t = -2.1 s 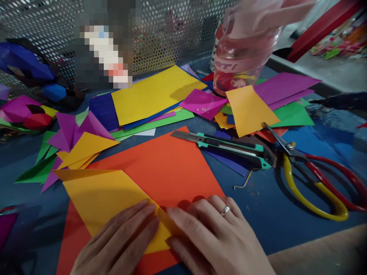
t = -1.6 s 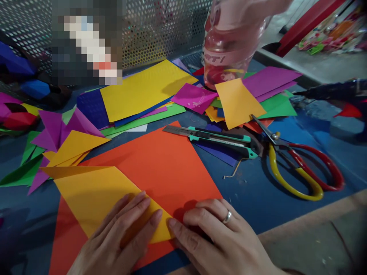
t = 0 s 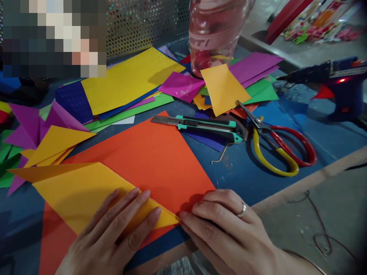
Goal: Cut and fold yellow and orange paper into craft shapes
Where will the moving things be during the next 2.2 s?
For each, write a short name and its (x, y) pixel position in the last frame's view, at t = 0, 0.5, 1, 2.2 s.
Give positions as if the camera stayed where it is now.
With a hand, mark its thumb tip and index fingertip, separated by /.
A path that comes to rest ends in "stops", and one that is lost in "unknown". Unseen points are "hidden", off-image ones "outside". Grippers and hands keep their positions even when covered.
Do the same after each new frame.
left hand: (121, 229)/(158, 214) (126, 229)/(157, 212) (125, 229)/(158, 209) (152, 258)/(157, 209)
right hand: (191, 220)/(182, 215) (177, 215)/(177, 213) (175, 209)/(179, 213) (188, 209)/(179, 206)

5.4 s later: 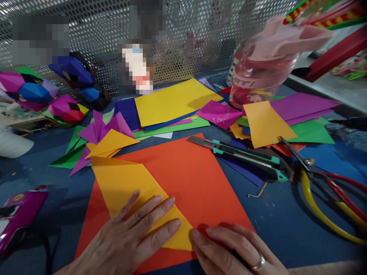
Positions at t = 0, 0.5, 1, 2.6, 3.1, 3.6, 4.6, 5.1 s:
folded yellow paper sheet: (135, 199) (135, 197) (134, 198) (130, 208) (132, 207) (129, 210) (126, 207) (128, 210)
left hand: (161, 269)/(180, 223) (162, 270)/(183, 231) outside/(185, 237) outside/(167, 258) outside outside outside unknown

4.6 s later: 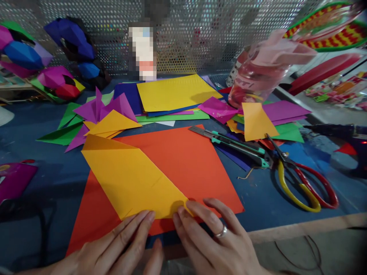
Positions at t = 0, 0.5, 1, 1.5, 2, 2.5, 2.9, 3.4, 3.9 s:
folded yellow paper sheet: (131, 182) (134, 183) (147, 178) (139, 172) (132, 176) (131, 176) (126, 175) stops
scissors with red and yellow handles: (294, 170) (294, 170) (297, 173) (297, 176) (322, 186) (247, 194) (221, 180) (185, 197) (175, 204)
right hand: (187, 229)/(171, 219) (217, 234)/(197, 215) (293, 187)/(292, 168) (309, 179)/(298, 167) (305, 181)/(311, 171) (225, 174)/(222, 175) (201, 168)/(200, 174) (168, 184)/(168, 197) (156, 194)/(158, 207)

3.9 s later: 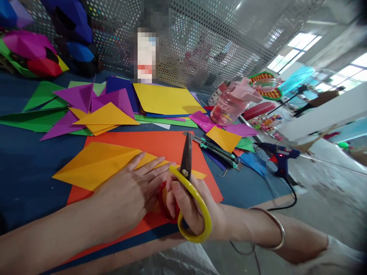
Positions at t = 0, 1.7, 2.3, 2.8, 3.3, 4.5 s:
folded yellow paper sheet: (122, 170) (122, 171) (133, 171) (140, 174) (142, 171) (166, 185)
scissors with red and yellow handles: (186, 192) (184, 188) (233, 164) (271, 190) (260, 180) (260, 182)
left hand: (159, 195)/(172, 180) (143, 192)/(172, 179) (144, 191)/(183, 176) (147, 178)/(173, 166) (169, 205)/(168, 177) (140, 232)/(152, 215)
right hand: (170, 185)/(170, 196) (176, 184)/(168, 178) (227, 159)/(222, 161) (260, 182)/(267, 183) (264, 180)/(264, 169) (198, 211)/(187, 210)

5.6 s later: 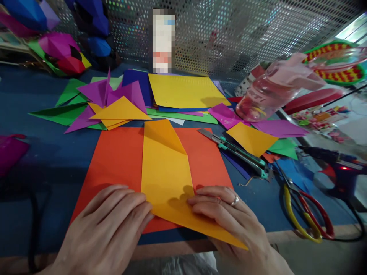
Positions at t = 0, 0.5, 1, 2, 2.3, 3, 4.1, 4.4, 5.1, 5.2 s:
folded yellow paper sheet: (167, 182) (169, 179) (170, 170) (168, 163) (173, 166) (175, 157) (178, 158) stops
left hand: (139, 213)/(151, 209) (138, 210)/(149, 205) (149, 199)/(149, 206) (151, 207)/(178, 189) (169, 178)/(187, 162) (171, 170)/(179, 168) (176, 172)/(193, 161) (172, 175)/(192, 163) (175, 187)/(195, 175) (177, 189)/(196, 174)
right hand: (203, 212)/(193, 210) (206, 202)/(192, 207) (192, 189)/(196, 168) (189, 187)/(192, 167) (193, 186)/(192, 166) (184, 183)/(191, 172) (177, 223)/(170, 194) (169, 234)/(168, 201) (199, 225)/(190, 206) (200, 224)/(191, 204)

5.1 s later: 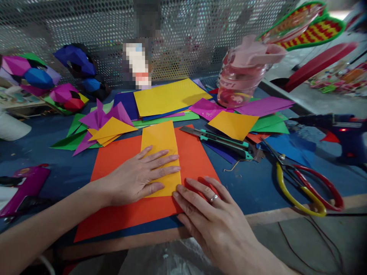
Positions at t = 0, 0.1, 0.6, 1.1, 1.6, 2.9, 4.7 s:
folded yellow paper sheet: (161, 157) (160, 158) (144, 167) stops
scissors with red and yellow handles: (294, 174) (294, 174) (294, 174) (323, 185) (183, 167) (183, 168) (305, 175)
left hand: (163, 183)/(180, 169) (164, 185)/(180, 169) (166, 188)/(170, 160) (161, 182)/(170, 163) (162, 182)/(169, 161) (156, 176)/(168, 161) (156, 176)/(168, 160)
right hand: (179, 211)/(172, 197) (180, 210)/(173, 195) (282, 172)/(288, 155) (268, 176)/(266, 170) (164, 164)/(170, 163) (166, 167)/(168, 165) (296, 175)/(298, 167)

